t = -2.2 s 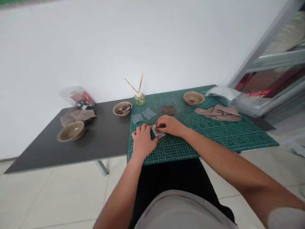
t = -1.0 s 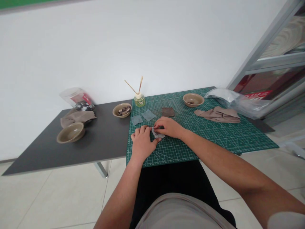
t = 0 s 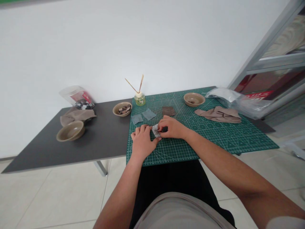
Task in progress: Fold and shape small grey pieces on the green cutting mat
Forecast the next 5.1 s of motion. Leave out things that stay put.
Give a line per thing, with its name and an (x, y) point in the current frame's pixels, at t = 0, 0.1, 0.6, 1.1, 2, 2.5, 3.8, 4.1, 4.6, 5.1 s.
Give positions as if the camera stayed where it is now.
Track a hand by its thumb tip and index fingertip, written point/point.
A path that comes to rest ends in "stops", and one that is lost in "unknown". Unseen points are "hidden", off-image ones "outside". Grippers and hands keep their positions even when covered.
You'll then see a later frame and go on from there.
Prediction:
grey sandpaper square: (156, 132) (155, 132) (155, 131) (155, 132) (159, 132) (161, 128) (150, 130) (148, 132) stops
small dark brown piece: (159, 130) (157, 130) (157, 131) (156, 131) (151, 130) (145, 129) (147, 130) hidden hidden hidden
left hand: (159, 137)/(153, 129) (159, 137)/(153, 129) (158, 138)/(152, 130) (158, 137)/(152, 130) (153, 134)/(153, 132) (148, 129)/(147, 127) (151, 132)/(149, 132) (148, 133)/(147, 134) stops
right hand: (160, 134)/(161, 134) (158, 136)/(160, 136) (158, 134)/(159, 135) (157, 134)/(159, 135) (154, 132)/(153, 127) (156, 128)/(157, 123) (157, 131)/(149, 128) (153, 134)/(145, 128) stops

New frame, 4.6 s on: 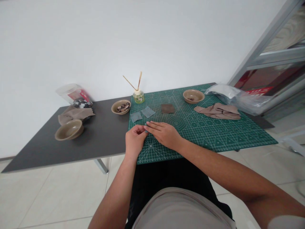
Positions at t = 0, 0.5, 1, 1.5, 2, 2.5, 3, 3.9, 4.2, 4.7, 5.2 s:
left hand: (148, 131)/(146, 131) (150, 131)/(147, 131) (149, 131)/(146, 131) (149, 132)/(144, 133) (149, 132)/(144, 134) (148, 129)/(143, 124) (151, 130)/(148, 130) (151, 131)/(146, 132) stops
right hand: (152, 132)/(143, 128) (154, 132)/(144, 127) (154, 131)/(145, 126) (153, 132)/(146, 126) (153, 133)/(144, 127) (156, 128)/(149, 121) (154, 131)/(145, 126) stops

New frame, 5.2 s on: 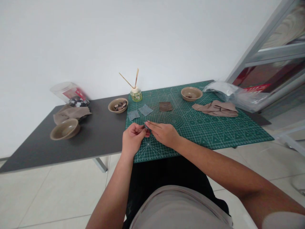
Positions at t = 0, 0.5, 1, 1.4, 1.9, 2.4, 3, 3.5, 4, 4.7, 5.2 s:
grey sandpaper square: (147, 128) (147, 127) (146, 128) (156, 120) (151, 120) (152, 122) (150, 125) stops
left hand: (148, 129)/(143, 130) (148, 129)/(142, 129) (147, 129)/(142, 128) (145, 127)/(141, 126) (148, 128)/(143, 123) stops
right hand: (152, 130)/(144, 124) (152, 130)/(143, 125) (151, 131)/(143, 125) (156, 122)/(149, 118) (151, 120)/(151, 120) (150, 123)/(149, 122) (148, 126)/(145, 126) (148, 126)/(147, 125) stops

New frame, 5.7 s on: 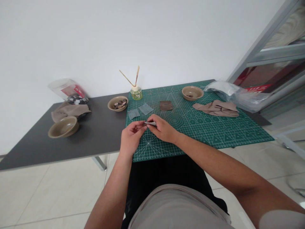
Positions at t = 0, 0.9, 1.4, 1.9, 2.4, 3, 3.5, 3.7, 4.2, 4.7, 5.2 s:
left hand: (147, 127)/(145, 122) (147, 127)/(145, 123) (147, 128)/(146, 123) (148, 128)/(146, 124) (146, 126)/(145, 121) (147, 127)/(145, 124) (147, 128)/(144, 126) (147, 128)/(144, 127) stops

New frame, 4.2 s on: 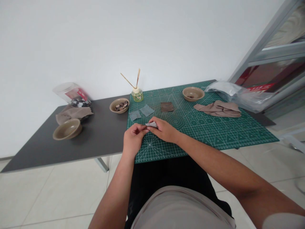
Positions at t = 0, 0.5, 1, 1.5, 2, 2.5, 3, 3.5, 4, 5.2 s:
grey sandpaper square: (152, 125) (152, 126) (152, 126) (153, 124) (153, 125) (155, 125) (156, 126) (156, 125) (156, 125) (158, 130)
small dark brown piece: (145, 127) (145, 127) (145, 128) (146, 127) (145, 128) (145, 128) (147, 128) (149, 128) (155, 128) (157, 129)
left hand: (148, 129)/(146, 130) (148, 130)/(146, 130) (148, 130)/(146, 131) (149, 130)/(146, 130) (150, 131)/(144, 127) (150, 131)/(145, 126) (150, 131)/(146, 126) (151, 132)/(151, 128) (155, 132)/(157, 130) (156, 136)/(157, 128)
right hand: (148, 128)/(149, 127) (148, 129)/(149, 127) (148, 129)/(149, 128) (149, 127)/(150, 125) (147, 128)/(150, 127) (148, 128)/(150, 127) (153, 121)/(154, 115) (151, 130)/(150, 128) (161, 126)/(159, 122) (158, 133)/(157, 133)

